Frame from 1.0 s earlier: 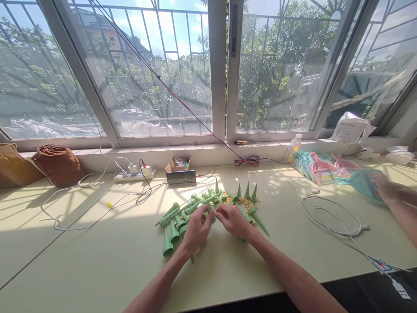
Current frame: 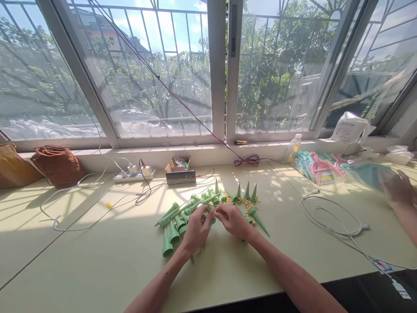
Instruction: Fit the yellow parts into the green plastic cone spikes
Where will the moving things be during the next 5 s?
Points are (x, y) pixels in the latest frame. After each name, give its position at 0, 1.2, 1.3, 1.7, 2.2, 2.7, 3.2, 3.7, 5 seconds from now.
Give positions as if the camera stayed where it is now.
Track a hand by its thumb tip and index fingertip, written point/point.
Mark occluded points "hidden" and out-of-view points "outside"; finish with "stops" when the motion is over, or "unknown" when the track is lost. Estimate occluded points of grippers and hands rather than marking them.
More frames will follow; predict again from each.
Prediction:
left hand: (214, 211)/(209, 219) (214, 211)/(210, 219) (214, 211)/(210, 219) (214, 211)/(209, 219) (215, 211)/(209, 220) (215, 211)/(211, 218) (218, 218)/(218, 206) (217, 219)/(217, 210) (218, 219)/(215, 213)
right hand: (216, 213)/(216, 218) (217, 213)/(222, 222) (216, 213)/(222, 222) (216, 212)/(223, 222) (216, 212)/(222, 222) (216, 213)/(220, 221) (217, 212)/(220, 219) (216, 212)/(219, 221) (222, 208)/(223, 213)

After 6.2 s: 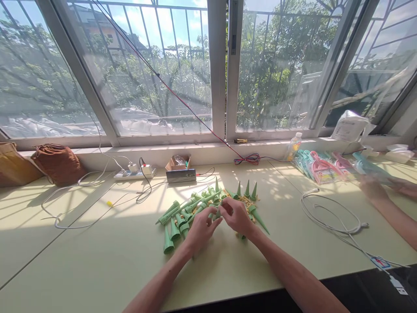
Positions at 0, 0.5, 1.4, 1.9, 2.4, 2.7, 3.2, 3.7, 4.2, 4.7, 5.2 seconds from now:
green plastic cone spike: (217, 212) (229, 195) (233, 191) (234, 192) (233, 195) (233, 196) (234, 195) (235, 191) stops
right hand: (220, 208)/(225, 213) (234, 193)/(231, 193) (236, 192)/(231, 193) (237, 192)/(232, 194) (236, 192)/(232, 194) (236, 191)/(232, 194) (237, 190)/(234, 193) (237, 189)/(235, 186) (234, 195)/(235, 197) (231, 201)/(237, 206) (231, 198)/(235, 205)

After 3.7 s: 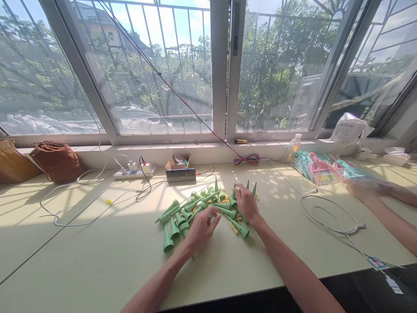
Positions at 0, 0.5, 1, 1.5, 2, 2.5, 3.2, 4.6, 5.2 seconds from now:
green plastic cone spike: hidden (231, 205) (231, 202) (230, 199) (210, 201) (206, 200) (205, 200) (226, 231) (228, 233)
left hand: (220, 216)/(220, 217) (220, 216)/(220, 217) (221, 216)/(220, 217) (220, 216)/(220, 218) (216, 208)/(215, 212) (213, 206)/(214, 205) (213, 205)/(210, 210) (230, 232)/(228, 234) (231, 235)/(230, 237)
right hand: (237, 189)/(234, 186) (234, 195)/(234, 197) (231, 201)/(236, 206) (230, 198)/(235, 205) (213, 212)/(215, 210) (213, 213)/(213, 205) (230, 199)/(224, 199) (235, 203)/(229, 197) (230, 204)/(225, 199)

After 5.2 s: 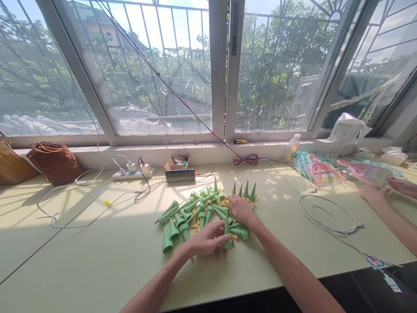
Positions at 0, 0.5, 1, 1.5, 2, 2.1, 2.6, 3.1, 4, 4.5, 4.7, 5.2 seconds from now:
green plastic cone spike: (227, 233) (227, 233) (227, 233) (227, 232) (227, 232) (227, 232) (226, 231) (224, 225) (230, 236) (235, 240) stops
left hand: (231, 235)/(230, 237) (232, 236)/(227, 237) (231, 236)/(229, 238) (231, 236)/(226, 238) (231, 235)/(226, 238) (231, 236)/(227, 238) (230, 236)/(230, 236) (228, 229)/(227, 231) (234, 239)/(239, 237) (238, 243)/(248, 234) stops
right hand: (229, 204)/(225, 200) (230, 206)/(225, 203) (228, 204)/(226, 206) (229, 202)/(227, 205) (229, 200)/(228, 205) (229, 200)/(228, 206) (229, 199)/(226, 197) (231, 195)/(227, 194) (232, 194)/(227, 194) (234, 192)/(230, 192) stops

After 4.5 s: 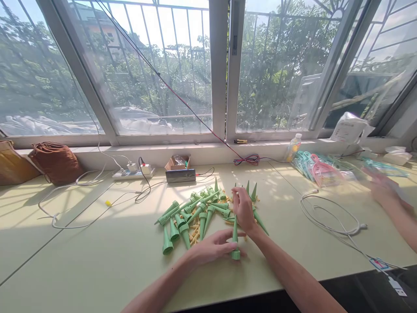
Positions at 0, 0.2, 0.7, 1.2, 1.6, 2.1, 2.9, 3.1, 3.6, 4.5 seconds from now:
green plastic cone spike: (235, 241) (235, 240) (237, 241) (236, 239) (223, 219) (205, 202) (206, 203) (207, 202) (211, 204) (213, 208)
left hand: (238, 244)/(249, 235) (239, 244)/(249, 235) (240, 243)/(250, 235) (241, 242)/(247, 241) (228, 220)/(228, 223) (213, 206)/(213, 205) (213, 206)/(216, 204) (214, 206)/(217, 205) (216, 208)/(219, 206) (217, 211)/(218, 215)
right hand: (235, 193)/(231, 192) (235, 193)/(231, 192) (235, 192)/(231, 192) (235, 193)/(231, 192) (235, 193)/(231, 192) (233, 193)/(229, 192) (222, 203)/(216, 201) (220, 205)/(216, 202) (219, 205)/(215, 208) (219, 206)/(217, 213)

